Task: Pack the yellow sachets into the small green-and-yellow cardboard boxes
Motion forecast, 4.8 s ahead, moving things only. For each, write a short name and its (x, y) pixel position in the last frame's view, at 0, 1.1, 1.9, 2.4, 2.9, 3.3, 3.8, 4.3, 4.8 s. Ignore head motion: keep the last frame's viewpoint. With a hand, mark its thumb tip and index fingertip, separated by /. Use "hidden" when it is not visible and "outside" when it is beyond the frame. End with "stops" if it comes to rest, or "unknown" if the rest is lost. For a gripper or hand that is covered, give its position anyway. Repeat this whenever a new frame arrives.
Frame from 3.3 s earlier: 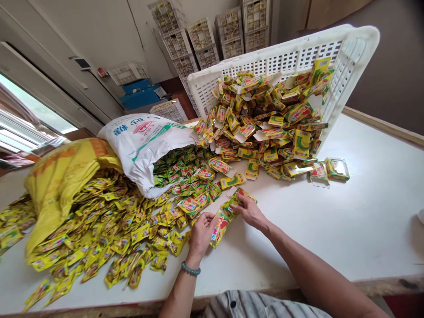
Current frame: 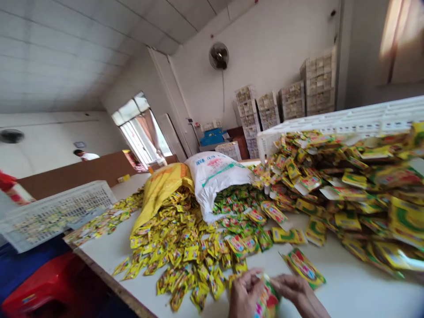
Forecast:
small green-and-yellow cardboard box: (237, 245) (237, 245) (237, 245) (237, 245) (237, 245) (237, 245) (237, 240) (246, 262) (258, 298)
bunch of yellow and green sachets: hidden hidden (253, 287) (253, 286) (259, 287) (264, 284) (269, 277) (279, 259) (273, 275)
left hand: (265, 279)/(264, 272) (212, 282)/(209, 288) (245, 283)/(244, 280) (253, 288)/(251, 278) (256, 275)/(261, 278) (264, 290)/(264, 280) (249, 246)/(231, 228) (246, 265)/(242, 259) (267, 297)/(263, 285)
right hand: (271, 280)/(271, 293) (275, 255)/(269, 249) (263, 279)/(262, 271) (255, 285)/(263, 282) (262, 278)/(270, 285) (263, 283)/(266, 291) (270, 275)/(274, 283) (278, 257)/(275, 257) (270, 276)/(283, 283)

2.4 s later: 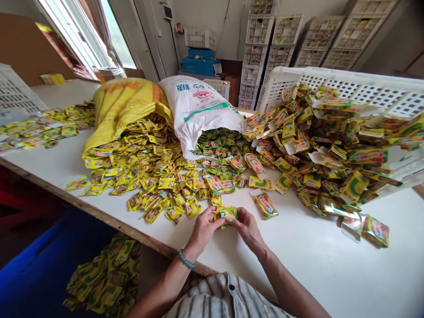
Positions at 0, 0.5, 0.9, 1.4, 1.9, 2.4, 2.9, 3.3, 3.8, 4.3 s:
small green-and-yellow cardboard box: (214, 184) (214, 184) (214, 184) (215, 181) (222, 198) (229, 222) (230, 221) (231, 227) (229, 229) (230, 223)
bunch of yellow and green sachets: (226, 216) (231, 217) (236, 215) (241, 211) (254, 201) (245, 210) (243, 207) hidden hidden hidden
left hand: (227, 217)/(225, 210) (232, 209)/(234, 211) (236, 220)/(236, 213) (226, 187)/(211, 171) (221, 200)/(218, 196) (237, 223)/(234, 215) (240, 218)/(234, 211) (239, 222)/(235, 213) (241, 221)/(236, 214) (235, 214)/(228, 203)
right hand: (229, 216)/(234, 214) (236, 212)/(239, 216) (237, 216)/(236, 219) (242, 210)/(242, 215) (254, 200)/(250, 199) (242, 211)/(251, 216) (246, 205)/(244, 207) (242, 210)/(242, 218) (235, 213)/(230, 220) (240, 212)/(235, 208)

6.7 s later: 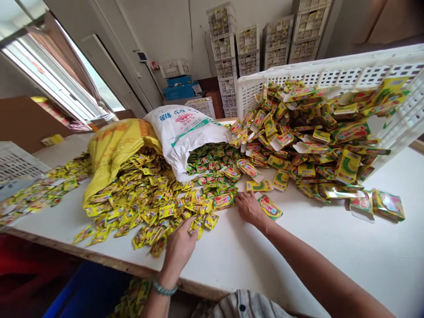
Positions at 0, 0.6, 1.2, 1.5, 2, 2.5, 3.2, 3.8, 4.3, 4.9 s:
small green-and-yellow cardboard box: (223, 201) (223, 201) (223, 201) (223, 201) (223, 201) (226, 211) (231, 229) (237, 234) (237, 234) (238, 237)
bunch of yellow and green sachets: hidden (236, 222) (239, 228) (240, 228) (246, 219) (259, 206) (256, 211) (254, 215) (250, 214) hidden
right hand: (238, 203)/(234, 202) (249, 221)/(244, 214) (243, 222)/(247, 220) (243, 225)/(245, 217) (244, 216)/(245, 218) (257, 205)/(255, 205) unknown

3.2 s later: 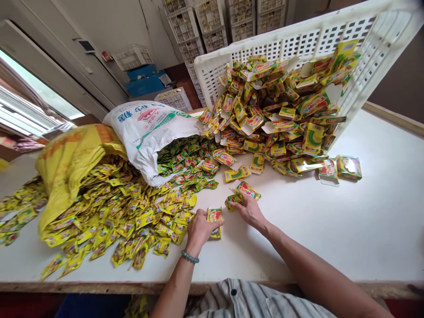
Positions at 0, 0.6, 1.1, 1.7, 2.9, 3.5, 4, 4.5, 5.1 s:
small green-and-yellow cardboard box: (215, 223) (218, 228) (218, 227) (219, 231) (215, 229) (218, 234) (208, 239) hidden hidden
small green-and-yellow cardboard box: (248, 191) (248, 191) (248, 191) (248, 191) (248, 191) (248, 191) (248, 191) (245, 191) (219, 254)
bunch of yellow and green sachets: (234, 201) (231, 206) (227, 206) hidden hidden hidden hidden hidden hidden
left hand: (221, 221)/(207, 215) (222, 224)/(218, 217) (222, 220)/(218, 211) (219, 216)/(218, 211) (217, 219)/(209, 208) (218, 221)/(215, 211) (208, 223)/(204, 211) (108, 288)/(101, 279) (187, 221)/(184, 211)

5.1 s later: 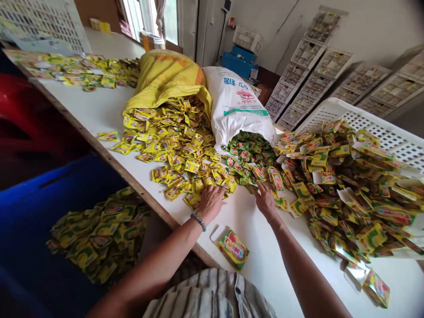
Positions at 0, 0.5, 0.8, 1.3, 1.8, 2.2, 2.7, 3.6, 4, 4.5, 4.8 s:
bunch of yellow and green sachets: hidden (233, 199) (229, 201) (230, 198) (231, 203) (243, 205) (251, 214) (262, 215) (265, 219) (255, 218) (259, 220)
right hand: (254, 191)/(254, 185) (244, 201)/(248, 207) (236, 203)/(239, 206) (235, 199)/(239, 200) (236, 204)/(243, 194) (251, 203)/(255, 198) (262, 212)/(263, 215) (263, 214)/(261, 212) (263, 219)/(263, 220) (260, 220)/(259, 218) (262, 221)/(263, 221)

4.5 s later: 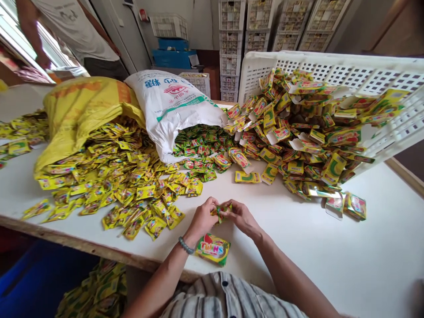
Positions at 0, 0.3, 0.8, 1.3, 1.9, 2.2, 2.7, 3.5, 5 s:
small green-and-yellow cardboard box: (213, 248) (213, 248) (220, 239) (213, 229) (216, 219) (216, 219) (218, 226) (219, 221) (216, 221)
bunch of yellow and green sachets: (222, 210) (224, 211) (227, 209) (229, 212) (234, 205) (234, 204) (233, 210) (231, 206) hidden
left hand: (218, 216)/(218, 208) (220, 209)/(219, 201) (214, 231)/(208, 217) (219, 214)/(212, 214) (219, 213)/(210, 209) (219, 215)/(215, 209) (221, 216)/(221, 214) (227, 216)/(225, 206) (220, 210)/(212, 201)
right hand: (223, 211)/(226, 208) (225, 212)/(229, 210) (227, 210)/(229, 207) (225, 212)/(230, 210) (231, 203)/(234, 203) (234, 205)/(233, 202) (232, 217)/(230, 211) (232, 205)/(232, 207) (223, 205)/(220, 209)

